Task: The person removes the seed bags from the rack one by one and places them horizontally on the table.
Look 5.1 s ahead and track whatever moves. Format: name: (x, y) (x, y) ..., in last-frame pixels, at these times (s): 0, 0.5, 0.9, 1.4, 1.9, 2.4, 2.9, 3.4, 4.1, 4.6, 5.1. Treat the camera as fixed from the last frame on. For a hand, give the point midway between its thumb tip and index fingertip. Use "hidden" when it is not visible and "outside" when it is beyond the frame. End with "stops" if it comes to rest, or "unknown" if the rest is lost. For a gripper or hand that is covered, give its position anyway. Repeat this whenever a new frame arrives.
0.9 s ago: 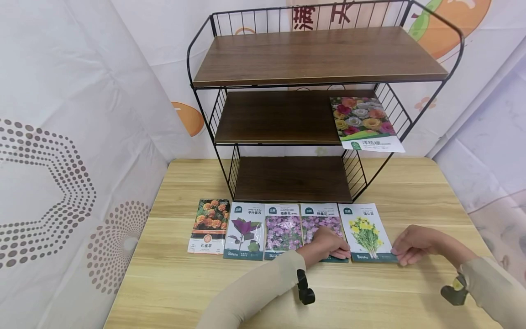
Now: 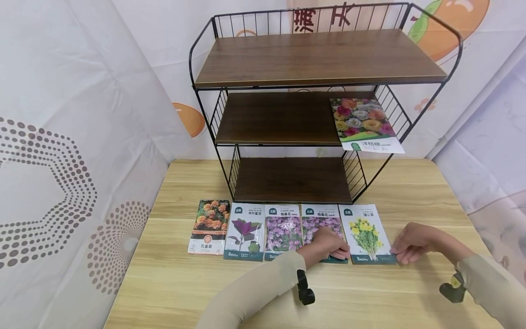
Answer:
yellow dandelion seed bag: (367, 234) (380, 243) stops
multicolored lisianthus seed bag: (365, 125) (365, 125) (365, 125) (365, 125) (365, 125) (365, 125) (363, 125) (365, 129) (364, 130) (364, 132) (362, 138)
left hand: (355, 250) (356, 250) (357, 249) (361, 230) (359, 190) (353, 156) (353, 148) (348, 151) (348, 146) (349, 153) (342, 167)
right hand: (402, 255) (400, 254) (401, 252) (401, 221) (413, 176) (416, 156) (416, 153) (417, 154) (410, 149) (411, 153) (406, 168)

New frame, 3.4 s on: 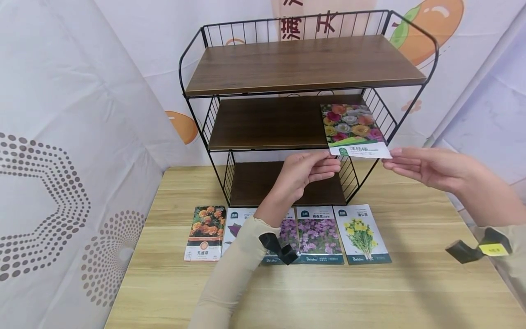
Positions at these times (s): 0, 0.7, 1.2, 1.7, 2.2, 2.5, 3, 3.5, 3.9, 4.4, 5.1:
multicolored lisianthus seed bag: (354, 131) (354, 131) (354, 133) (352, 140) (346, 160) (344, 173) (338, 189) (336, 197) (339, 206) (349, 213) (376, 219)
left hand: (337, 152) (337, 147) (338, 154) (332, 168) (326, 190) (324, 203) (319, 213) (321, 221) (326, 231) (337, 238) (360, 242)
right hand: (403, 152) (396, 148) (397, 151) (394, 166) (386, 188) (382, 200) (371, 214) (369, 221) (373, 228) (384, 237) (412, 243)

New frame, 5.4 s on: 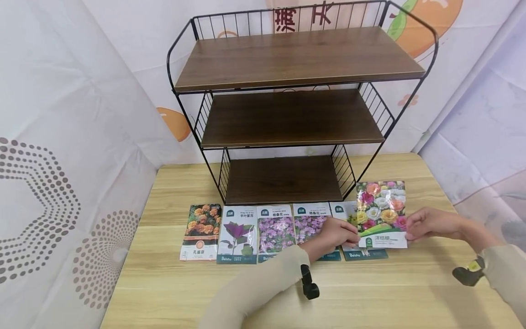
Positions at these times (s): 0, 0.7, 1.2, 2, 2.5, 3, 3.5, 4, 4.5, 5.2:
multicolored lisianthus seed bag: (382, 214) (390, 212) (396, 217) (399, 223) (398, 224) stops
left hand: (367, 238) (379, 234) (386, 238) (389, 245) (390, 249) (389, 253) (388, 253) (387, 253) (382, 243) (364, 219)
right hand: (418, 238) (430, 232) (437, 235) (440, 239) (436, 242) unknown

